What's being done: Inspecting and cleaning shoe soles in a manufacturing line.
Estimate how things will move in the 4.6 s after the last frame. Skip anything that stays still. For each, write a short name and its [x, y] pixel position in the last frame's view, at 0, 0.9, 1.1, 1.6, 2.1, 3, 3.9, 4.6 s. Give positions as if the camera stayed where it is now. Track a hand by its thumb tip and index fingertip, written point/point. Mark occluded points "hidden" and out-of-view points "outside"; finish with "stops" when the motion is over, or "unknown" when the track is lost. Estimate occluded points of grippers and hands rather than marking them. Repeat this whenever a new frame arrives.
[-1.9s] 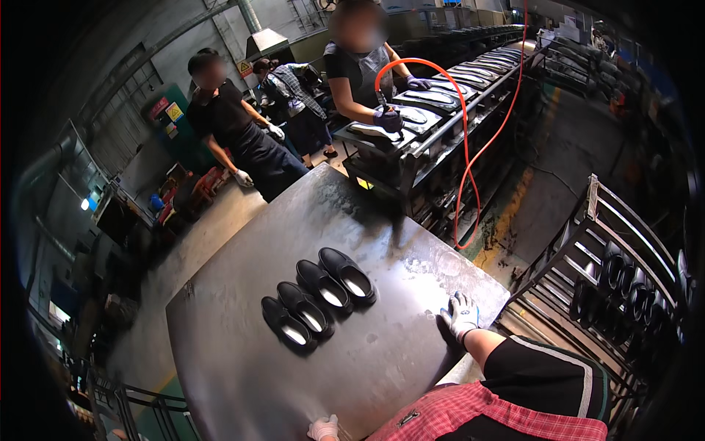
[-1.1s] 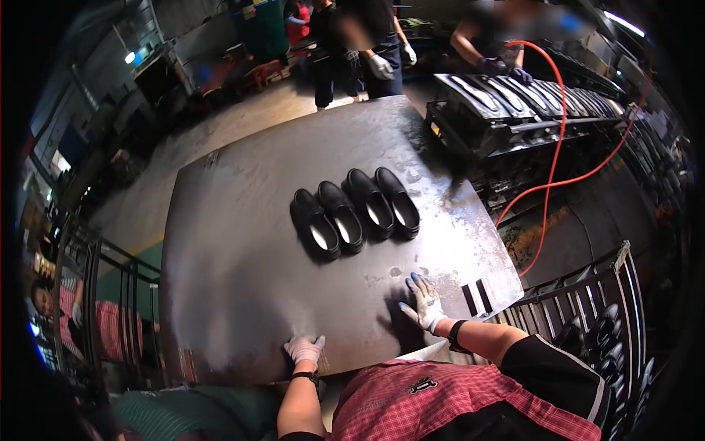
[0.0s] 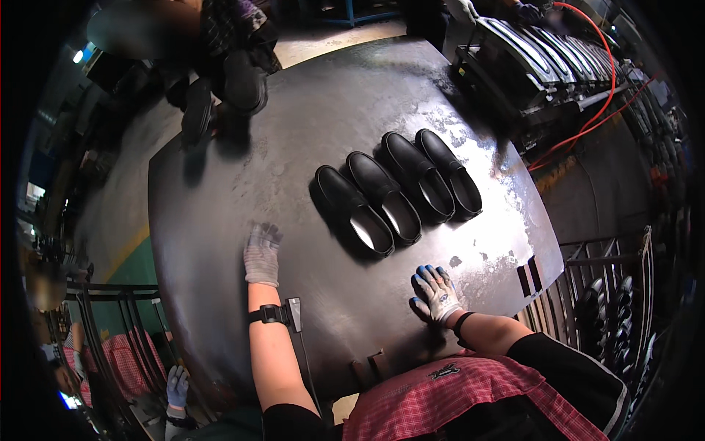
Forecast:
black loafer with rubber sole: [245, 83] [333, 320] [361, 359] [381, 407] [386, 421] outside [314, 334] [330, 338]
metal shoe last on stand: hidden [333, 279] [352, 311] [367, 351] [372, 374] [383, 417] [425, 294] [548, 240]
left hand: [253, 228]/[257, 222] [320, 344]/[316, 324] [346, 382]/[343, 362] [364, 418]/[354, 397] [349, 381]/[360, 362] outside [326, 312]/[317, 294] [459, 223]/[441, 205]
right hand: [415, 302]/[416, 277] [414, 297]/[416, 272] [413, 300]/[417, 277] [393, 349]/[387, 331] [345, 348]/[344, 344] outside [463, 283]/[455, 262] [543, 282]/[563, 247]

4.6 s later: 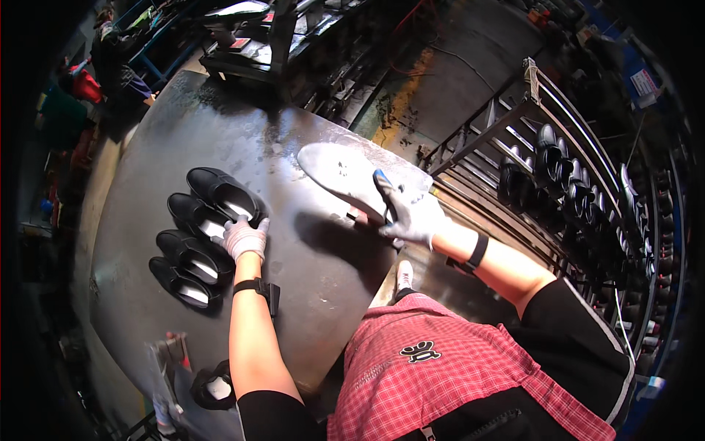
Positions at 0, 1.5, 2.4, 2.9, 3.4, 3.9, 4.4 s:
black loafer upper: [225, 195] [270, 154] [342, 182] [329, 174] [186, 120] [194, 98] [194, 98]
black loafer upper: [201, 218] [340, 264] stops
black loafer upper: [193, 257] [193, 257] [193, 257] [214, 247] [262, 274] stops
black loafer upper: [182, 283] [182, 283] [182, 283] [195, 269] [227, 311] stops
metal shoe last on stand: [347, 182] [361, 197] hidden hidden [215, 154] [222, 131] [222, 131]
metal shoe last on stand: [171, 358] [171, 358] [171, 358] [171, 358] [159, 335] [196, 219] [312, 166]
left hand: [268, 223]/[246, 219] [282, 148]/[257, 135] [430, 197]/[421, 182] [248, 292]/[237, 297] [170, 348]/[158, 347] [193, 231]/[203, 211] [331, 296]/[301, 291]
right hand: [386, 225]/[385, 171] [310, 168]/[306, 158] [417, 209]/[400, 204] [392, 240]/[374, 199] [220, 172]/[205, 131] [275, 229]/[232, 203] [363, 212]/[336, 164]

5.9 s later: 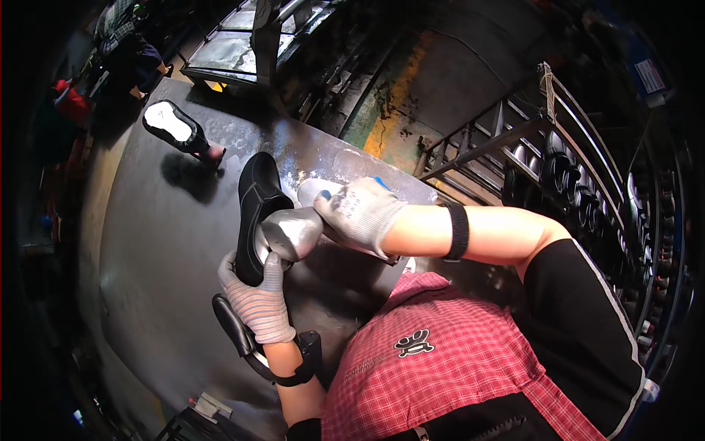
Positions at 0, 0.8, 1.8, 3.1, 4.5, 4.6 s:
black loafer upper: [260, 215] [334, 223] [259, 190] [158, 162] stops
black loafer upper: [272, 314] [272, 314] [272, 314] [300, 308] [258, 191] [256, 202]
metal shoe last on stand: [303, 226] hidden hidden [203, 179] stops
metal shoe last on stand: hidden hidden [178, 339] [338, 201] [357, 231] [352, 236]
left hand: [273, 253]/[233, 254] [429, 233]/[413, 230] [203, 336]/[203, 329] [301, 348]/[291, 344] [248, 178]/[240, 171] [245, 179]/[246, 173]
right hand: [329, 223]/[328, 205] [418, 255]/[420, 234] [319, 226]/[293, 190] [389, 254]/[375, 199] [309, 216]/[299, 205] [307, 228]/[299, 217]

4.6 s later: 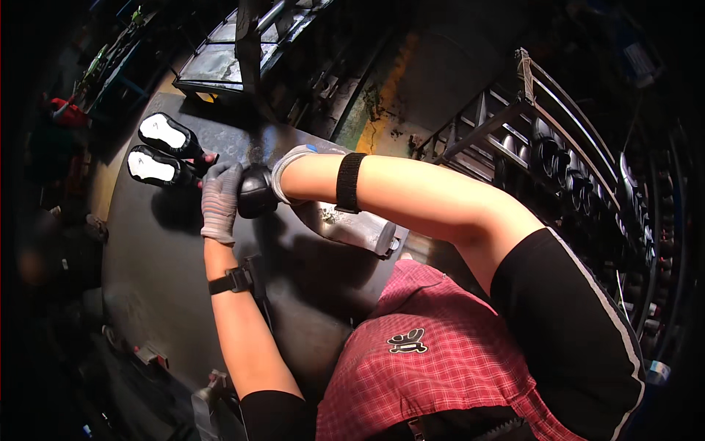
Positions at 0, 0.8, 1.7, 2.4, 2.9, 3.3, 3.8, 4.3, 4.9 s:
black loafer upper: [256, 191] [333, 212] [226, 207] [139, 230] stops
black loafer upper: [252, 321] [252, 321] [252, 321] [267, 321] [260, 305] [280, 249] [261, 206] [268, 183] [332, 208]
metal shoe last on stand: [347, 226] hidden hidden [177, 241] stops
metal shoe last on stand: [209, 408] [209, 408] [200, 318] [277, 208] [364, 206] [356, 206] [337, 213] [346, 217] hidden
left hand: [246, 169]/[247, 165] [410, 211]/[394, 210] [186, 337]/[191, 317] [256, 350]/[240, 347] [280, 346]/[273, 339] [277, 295]/[281, 289] [259, 249]/[242, 250] [272, 151]/[275, 148] [417, 215]/[402, 210]
right hand: [302, 213]/[295, 205] [414, 225]/[411, 218] [281, 231]/[257, 182] [346, 229]/[311, 183] [410, 252]/[415, 215] [411, 258]/[409, 244] [371, 240]/[369, 225] [317, 199]/[320, 190] [407, 242]/[407, 222]

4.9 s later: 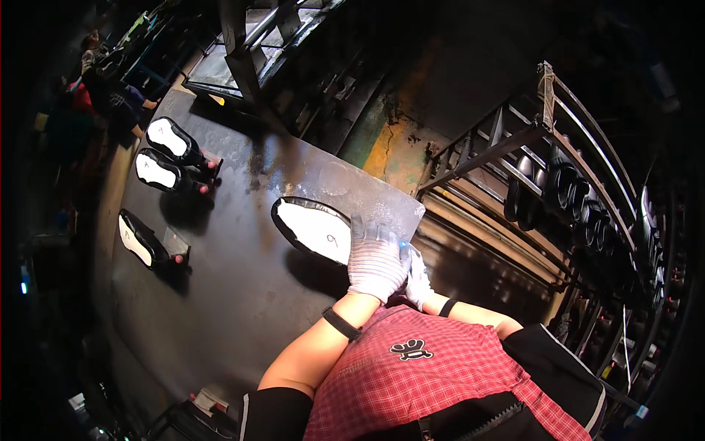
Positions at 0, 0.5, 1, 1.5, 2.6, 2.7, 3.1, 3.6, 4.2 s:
black loafer upper: [319, 229] [339, 235] [198, 218] [147, 209] stops
metal shoe last on stand: hidden hidden [170, 371] [182, 349] [349, 251] [344, 247] stops
black loafer upper: hidden hidden hidden hidden [608, 233] [608, 233] [606, 225] [579, 275] [304, 288]
black loafer upper: hidden hidden hidden hidden [589, 210] [589, 210] [583, 206] [548, 264] [285, 306]
black loafer upper: hidden hidden hidden hidden [572, 186] [572, 186] [571, 187] [516, 270] [263, 331]
black loafer upper: hidden hidden hidden hidden [553, 168] [553, 168] [552, 167] [481, 264] [251, 350]
left hand: [405, 243]/[390, 235] [324, 220]/[297, 211] [200, 285]/[198, 279] [184, 360]/[185, 345] [361, 277]/[390, 272] [409, 279]/[409, 277] [555, 225]/[559, 201] [494, 327]/[483, 313] [307, 357]/[290, 358]
right hand: [400, 263]/[402, 241] [392, 293]/[380, 256] [246, 251]/[217, 227] [229, 280]/[208, 248] [461, 275]/[486, 230] [524, 258]/[556, 234] [564, 243]/[573, 230] [527, 312]/[536, 295] [340, 337]/[336, 314]

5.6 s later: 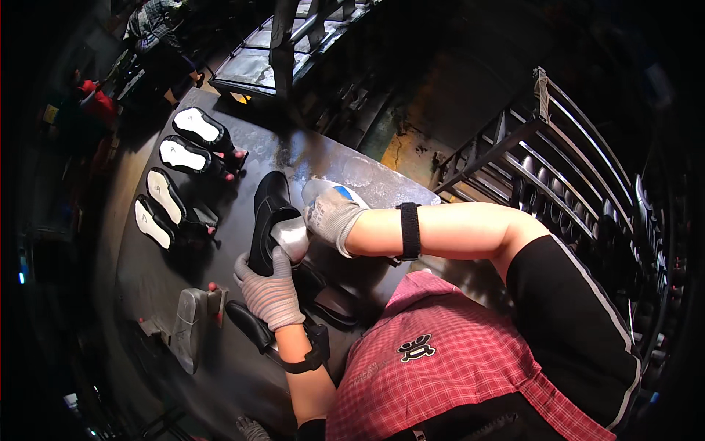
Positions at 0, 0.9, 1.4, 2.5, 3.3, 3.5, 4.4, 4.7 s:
metal shoe last on stand: [295, 235] hidden hidden [264, 161] stops
metal shoe last on stand: [195, 325] [195, 325] [199, 332] [309, 210] [356, 225] [357, 218] [360, 221] hidden
black loafer upper: [271, 220] [338, 222] [334, 213] [239, 129] stops
black loafer upper: [328, 300] [328, 300] [328, 300] [328, 300] [328, 300] [299, 272] [294, 192] [339, 199]
left hand: [279, 246]/[247, 253] [419, 230]/[407, 228] [186, 347]/[193, 342] [309, 216]/[317, 204] [345, 327]/[353, 327] [320, 303]/[309, 303] [280, 158]/[293, 160] [395, 204]/[391, 199]
right hand: [321, 229]/[320, 221] [408, 239]/[401, 228] [395, 274]/[376, 244] [370, 248]/[342, 206] [416, 273]/[411, 263] [408, 261]/[408, 251] [324, 193]/[319, 187] [417, 253]/[412, 224]

